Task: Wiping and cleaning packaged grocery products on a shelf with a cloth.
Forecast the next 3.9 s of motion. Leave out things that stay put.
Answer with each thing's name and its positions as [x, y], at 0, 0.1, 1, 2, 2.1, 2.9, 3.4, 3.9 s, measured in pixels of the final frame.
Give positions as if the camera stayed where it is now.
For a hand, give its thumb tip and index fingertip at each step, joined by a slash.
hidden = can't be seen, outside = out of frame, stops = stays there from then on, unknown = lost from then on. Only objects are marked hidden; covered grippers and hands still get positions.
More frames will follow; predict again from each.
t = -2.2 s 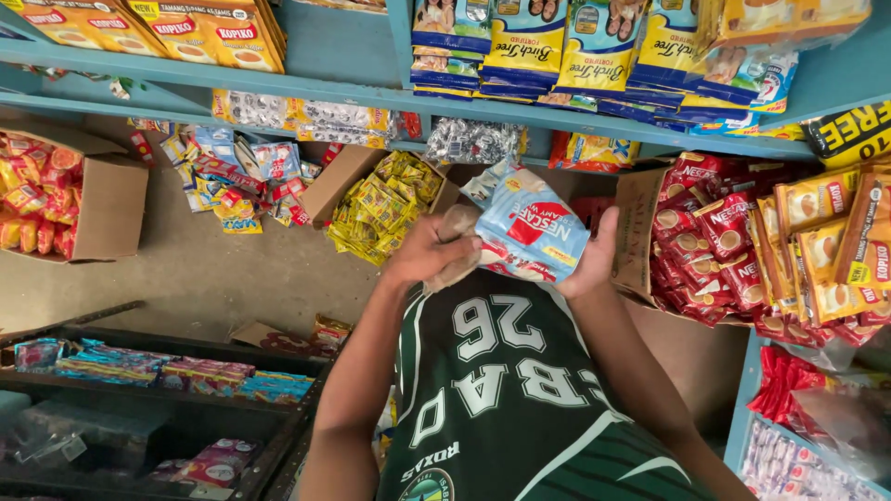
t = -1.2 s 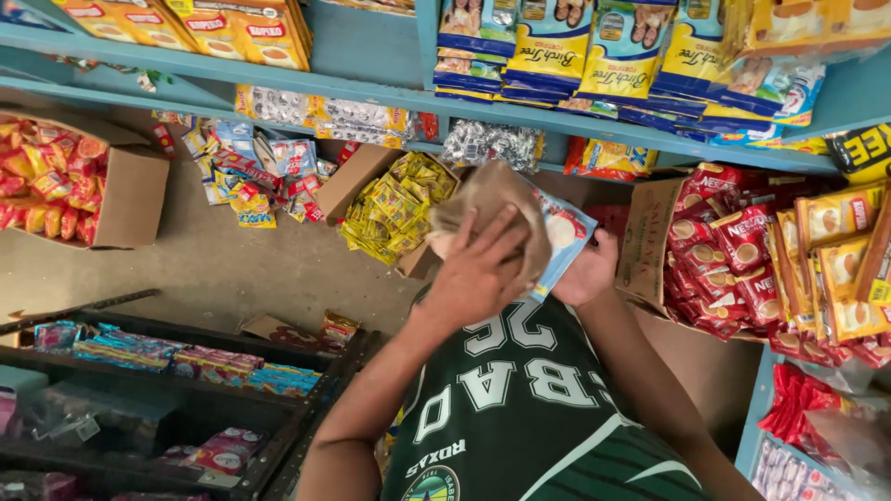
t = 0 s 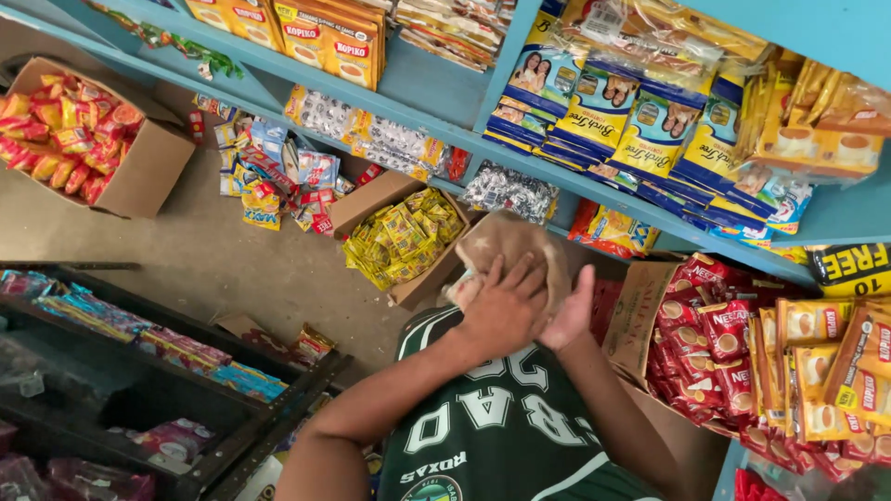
light blue Nescafe sachet bundle: [574, 284] [574, 282] [581, 294] [536, 274] [528, 278] [541, 286] [569, 268] hidden
brown star-patterned cloth: [512, 262] [524, 260] [533, 262] [473, 266] [471, 258] [444, 239] [401, 232] [546, 279]
left hand: [549, 315]/[544, 290] [547, 333]/[542, 309] [559, 331]/[545, 302] [490, 275]/[481, 242] [491, 264]/[478, 231] [452, 239]/[445, 223] [427, 272]/[402, 244] [591, 305]/[567, 271]
right hand: [594, 265]/[533, 255] [612, 265]/[549, 253] [627, 278]/[564, 257] [603, 280]/[553, 257] [586, 287]/[541, 265] [626, 284]/[560, 252] [662, 281]/[591, 243] [620, 296]/[574, 295]

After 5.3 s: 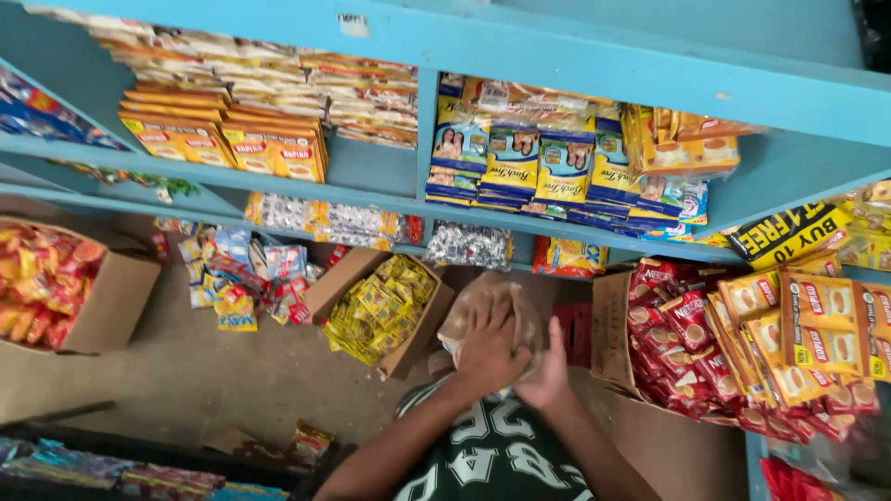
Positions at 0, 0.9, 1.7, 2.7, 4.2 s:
light blue Nescafe sachet bundle: hidden [534, 345] [550, 356] [581, 325] [590, 337]
brown star-patterned cloth: [491, 317] [527, 294] [556, 285] [550, 290] [551, 312]
left hand: [526, 351]/[517, 306] [552, 303]/[526, 259] [586, 305]/[571, 250] [567, 268]/[559, 263] [568, 309]/[556, 288]
right hand: [550, 318]/[509, 314] [567, 298]/[519, 291] [602, 300]/[551, 284] [603, 316]/[573, 301] [639, 324]/[585, 309]

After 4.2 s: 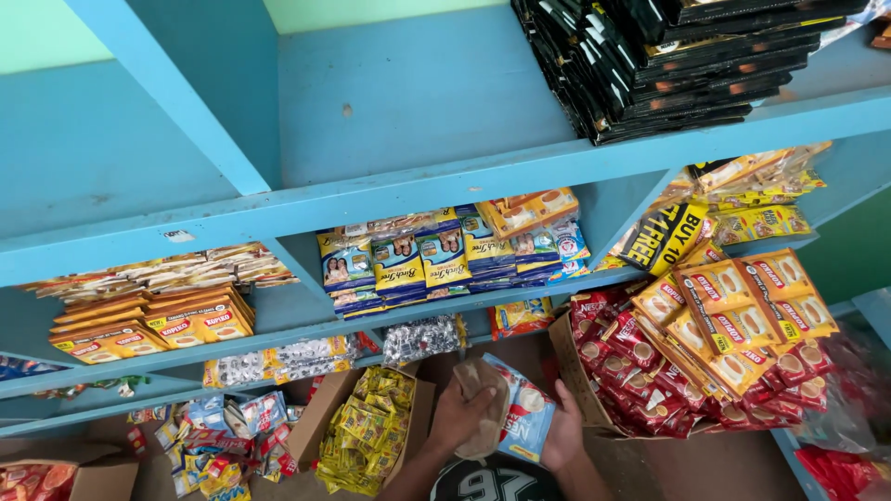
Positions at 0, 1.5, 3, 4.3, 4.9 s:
light blue Nescafe sachet bundle: [522, 412] hidden [532, 406] [524, 399] [562, 383]
brown star-patterned cloth: [479, 404] [511, 390] [480, 399] [489, 369] [516, 368]
left hand: [490, 396]/[478, 379] [531, 450]/[540, 412] [492, 404]/[489, 384] [497, 382]/[482, 350] [542, 436]/[541, 388]
right hand: [556, 383]/[509, 387] [579, 365]/[523, 364] [575, 385]/[537, 377] [552, 377]/[511, 368] [590, 371]/[548, 357]

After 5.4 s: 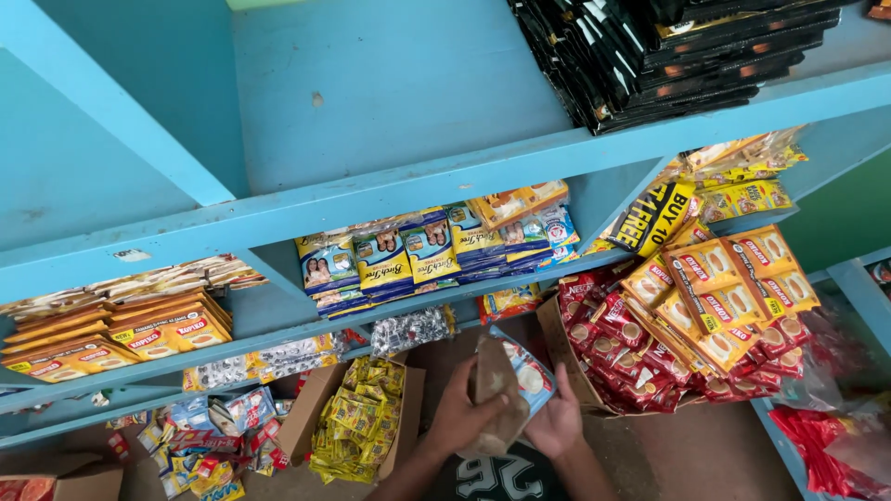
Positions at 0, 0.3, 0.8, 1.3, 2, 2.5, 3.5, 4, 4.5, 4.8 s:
light blue Nescafe sachet bundle: [529, 374] [514, 394] [510, 409] [506, 415] [508, 419] [491, 398] [498, 413] [498, 417] [501, 412] [502, 409]
brown star-patterned cloth: [496, 390] [458, 385] [460, 392] [460, 398] [463, 400] [437, 368] [475, 354] [471, 371] stops
left hand: [502, 403]/[484, 357] [440, 363]/[457, 365] [470, 377]/[475, 382] [475, 394]/[476, 393] [473, 398]/[473, 387] [441, 371]/[436, 359] [495, 375]/[473, 340] [501, 392]/[476, 349] [508, 423]/[497, 376] [473, 396]/[478, 394]
right hand: [560, 364]/[510, 362] [547, 381]/[528, 369] [539, 397]/[512, 379] [528, 385]/[502, 385] [552, 368]/[493, 379] [532, 378]/[514, 377] [547, 376]/[488, 379] [538, 372]/[493, 379] [535, 379]/[494, 384] [522, 393]/[505, 386]

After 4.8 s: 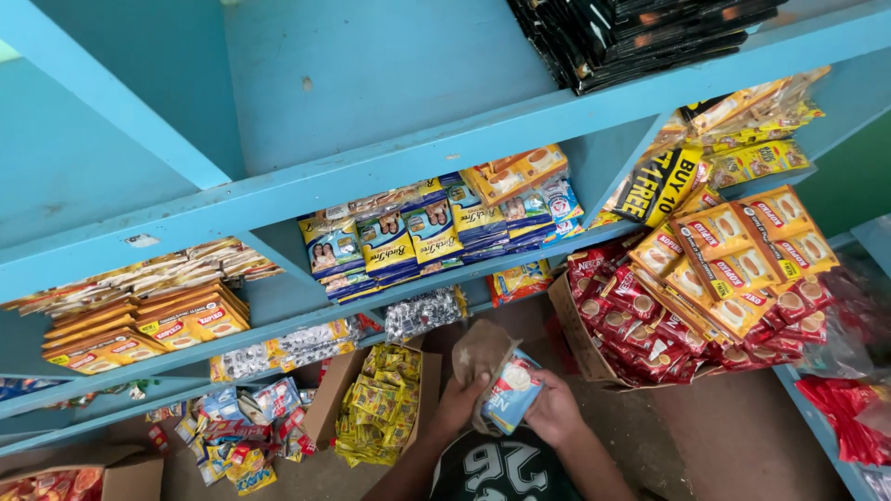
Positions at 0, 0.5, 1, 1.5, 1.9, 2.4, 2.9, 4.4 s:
light blue Nescafe sachet bundle: [512, 391] [503, 387] [506, 403] [518, 350] [536, 339] [508, 388] [513, 368] [491, 382]
brown star-patterned cloth: [482, 359] [463, 368] [462, 380] [464, 361] [505, 357] [484, 352] [498, 356] [446, 366]
left hand: [483, 379]/[488, 377] [466, 365]/[473, 361] [464, 379]/[469, 358] [463, 361]/[469, 347] [523, 413]/[509, 359] [498, 344]/[480, 324] [521, 392]/[504, 346] [445, 352]/[450, 346]
right hand: [531, 374]/[515, 368] [547, 364]/[515, 369] [515, 394]/[509, 368] [538, 354]/[511, 355] [538, 369]/[519, 364] [525, 376]/[493, 373] [526, 380]/[502, 375] [510, 381]/[499, 391]

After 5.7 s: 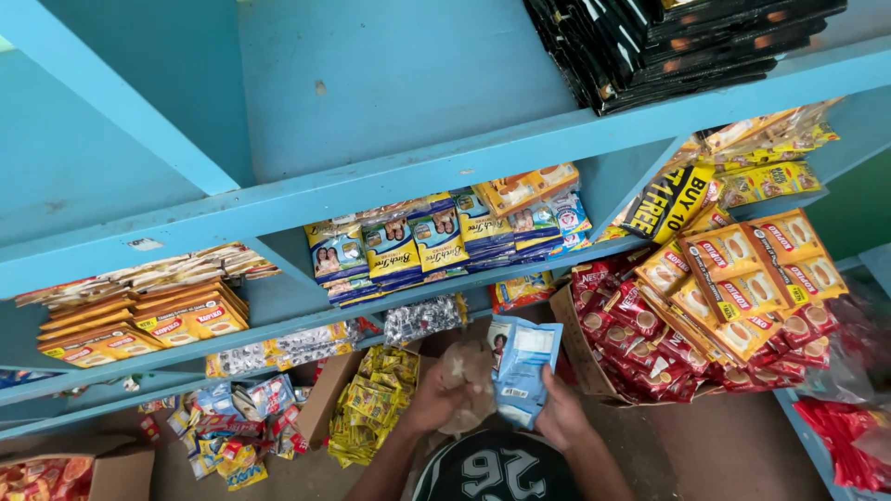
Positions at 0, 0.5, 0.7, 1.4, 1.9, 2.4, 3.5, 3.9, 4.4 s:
light blue Nescafe sachet bundle: [523, 367] [521, 360] [533, 356] [539, 369] [538, 372] [458, 382] [522, 398] [518, 377] [507, 377]
brown star-patterned cloth: [466, 383] [476, 358] [487, 354] [489, 364] [490, 373] [510, 369] [472, 384] [478, 352] [467, 361]
left hand: [476, 391]/[479, 363] [484, 369]/[474, 329] [507, 378]/[472, 332] [494, 360]/[476, 334] [496, 380]/[483, 362] [534, 416]/[537, 377] [469, 394]/[470, 369] [479, 354]/[465, 323] [457, 359]/[459, 342]
right hand: [546, 370]/[517, 357] [531, 373]/[499, 364] [536, 366]/[499, 355] [544, 375]/[510, 360] [552, 371]/[524, 355] [557, 363]/[529, 353] [535, 391]/[521, 385] [533, 378]/[505, 362] [544, 372]/[510, 360]

